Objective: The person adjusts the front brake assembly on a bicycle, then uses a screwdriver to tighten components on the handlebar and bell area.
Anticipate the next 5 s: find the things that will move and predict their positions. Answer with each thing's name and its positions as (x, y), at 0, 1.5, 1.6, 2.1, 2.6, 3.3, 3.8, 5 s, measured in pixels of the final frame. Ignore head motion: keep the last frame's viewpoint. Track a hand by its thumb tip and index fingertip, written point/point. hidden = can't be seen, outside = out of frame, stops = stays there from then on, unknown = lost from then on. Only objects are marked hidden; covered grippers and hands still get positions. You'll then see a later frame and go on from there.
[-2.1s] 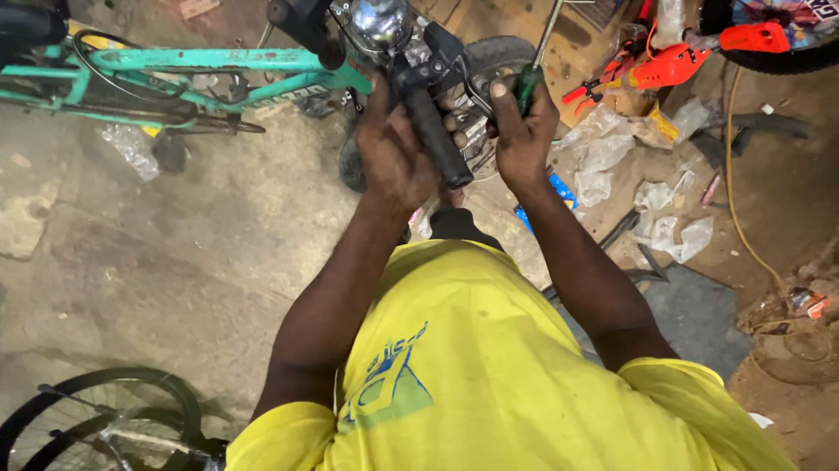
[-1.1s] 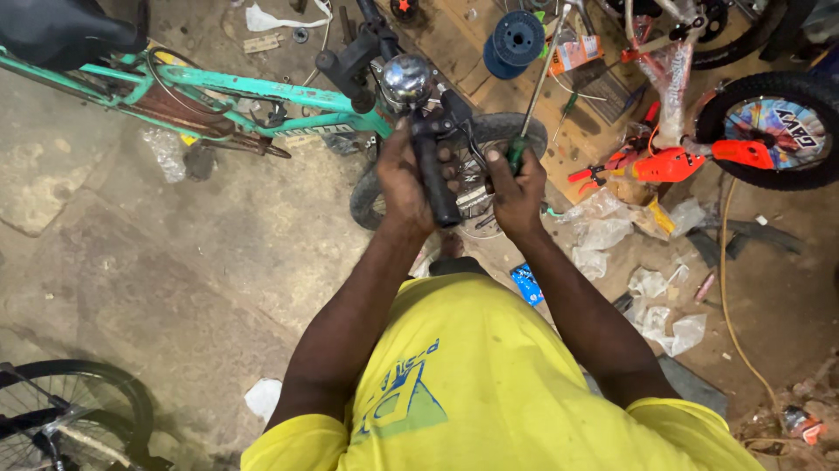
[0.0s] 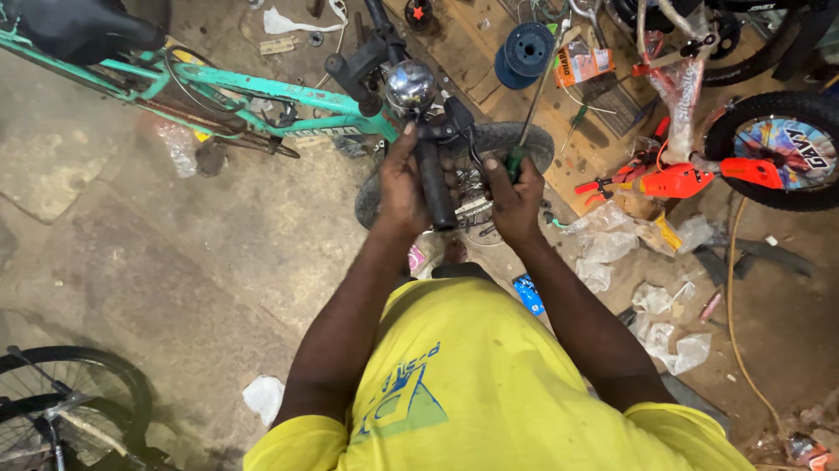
green-handled screwdriver: (530, 120) (413, 189) (412, 185) (411, 175) (415, 176) (417, 168) stops
left hand: (403, 127)/(438, 135) (405, 113)/(413, 70) (404, 110)/(416, 76) (398, 106)/(425, 70) (399, 104)/(420, 67) stops
right hand: (491, 160)/(491, 165) (412, 205)/(409, 193) (412, 202)/(409, 188) (414, 188)/(404, 182) (426, 188)/(408, 203) (410, 184)/(417, 174) (416, 183)/(412, 172) (416, 184)/(409, 173)

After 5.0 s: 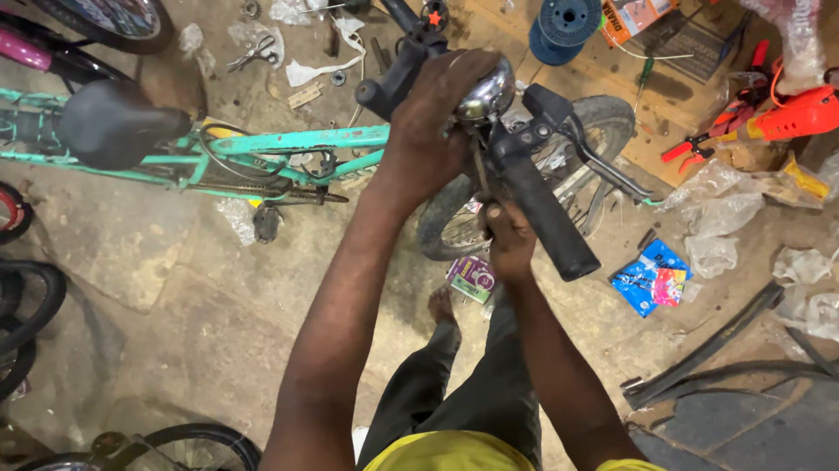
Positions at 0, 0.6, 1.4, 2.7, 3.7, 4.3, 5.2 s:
green-handled screwdriver: (484, 186) (488, 182) (487, 226) (512, 193) (495, 203) (526, 240) (568, 290)
teal bicycle: (302, 149) (320, 149) (317, 139) (327, 148) (311, 156) (312, 151) (278, 160)
left hand: (468, 112)/(487, 55) (488, 79)/(502, 72) (497, 86)/(495, 38) (487, 112)/(491, 67) (489, 115)/(491, 67) (487, 120)/(493, 81) (451, 153)/(507, 141)
right hand: (494, 210)/(482, 198) (499, 209)/(491, 191) (503, 234)/(487, 228) (516, 202)/(513, 183) (501, 207)/(496, 182) (499, 195)/(493, 190) (574, 284)/(554, 284)

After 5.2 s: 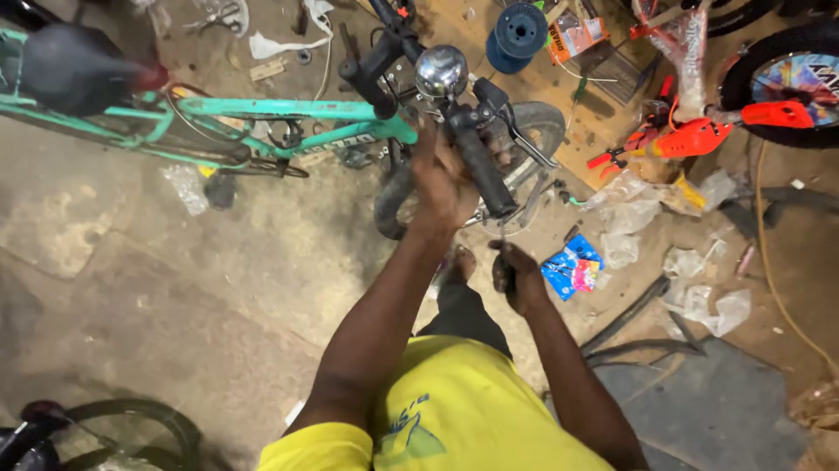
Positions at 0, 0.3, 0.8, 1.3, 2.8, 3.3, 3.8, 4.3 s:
green-handled screwdriver: (502, 251) (551, 177) (522, 186) (516, 219) (499, 233) (499, 232) (507, 224) (514, 228)
teal bicycle: (269, 120) (270, 128) (275, 128) (296, 129) (291, 128) (293, 128) (284, 141) (284, 141)
left hand: (422, 124)/(463, 121) (429, 121)/(482, 124) (437, 119)/(476, 121) (444, 114)/(482, 125) (441, 114)/(474, 124) (442, 116)/(475, 125) (478, 164)/(497, 163) (396, 185)/(398, 185)
right hand: (507, 246)/(492, 247) (550, 185)/(539, 186) (519, 179)/(514, 185) (511, 181)/(500, 186) (489, 200)/(491, 214) (489, 209)/(496, 217) (512, 191)/(506, 193) (511, 204)/(506, 202)

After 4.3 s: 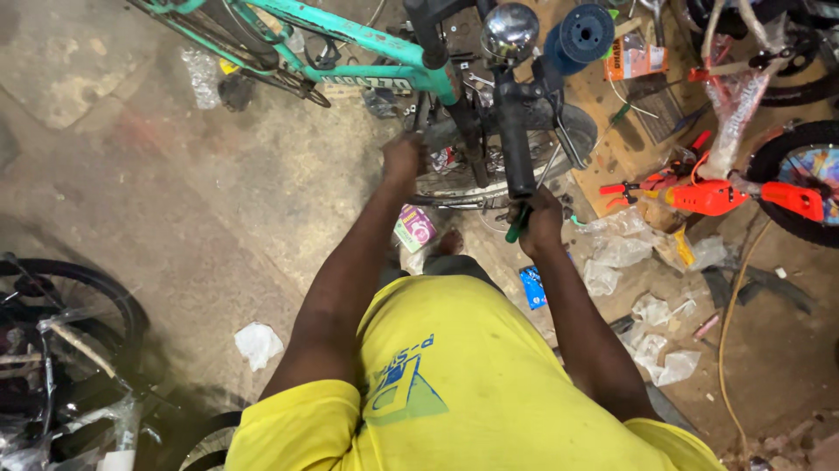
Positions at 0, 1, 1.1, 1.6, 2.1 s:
green-handled screwdriver: (520, 217) (370, 190) (355, 193) (340, 203) (361, 244)
left hand: (422, 137)/(424, 137) (376, 161)/(375, 170) (365, 168)/(365, 176) (358, 175)/(353, 182) (365, 225)/(373, 224)
right hand: (527, 193)/(522, 190) (360, 194)/(358, 194) (351, 196)/(343, 201) (334, 209)/(333, 207) (356, 253)/(355, 249)

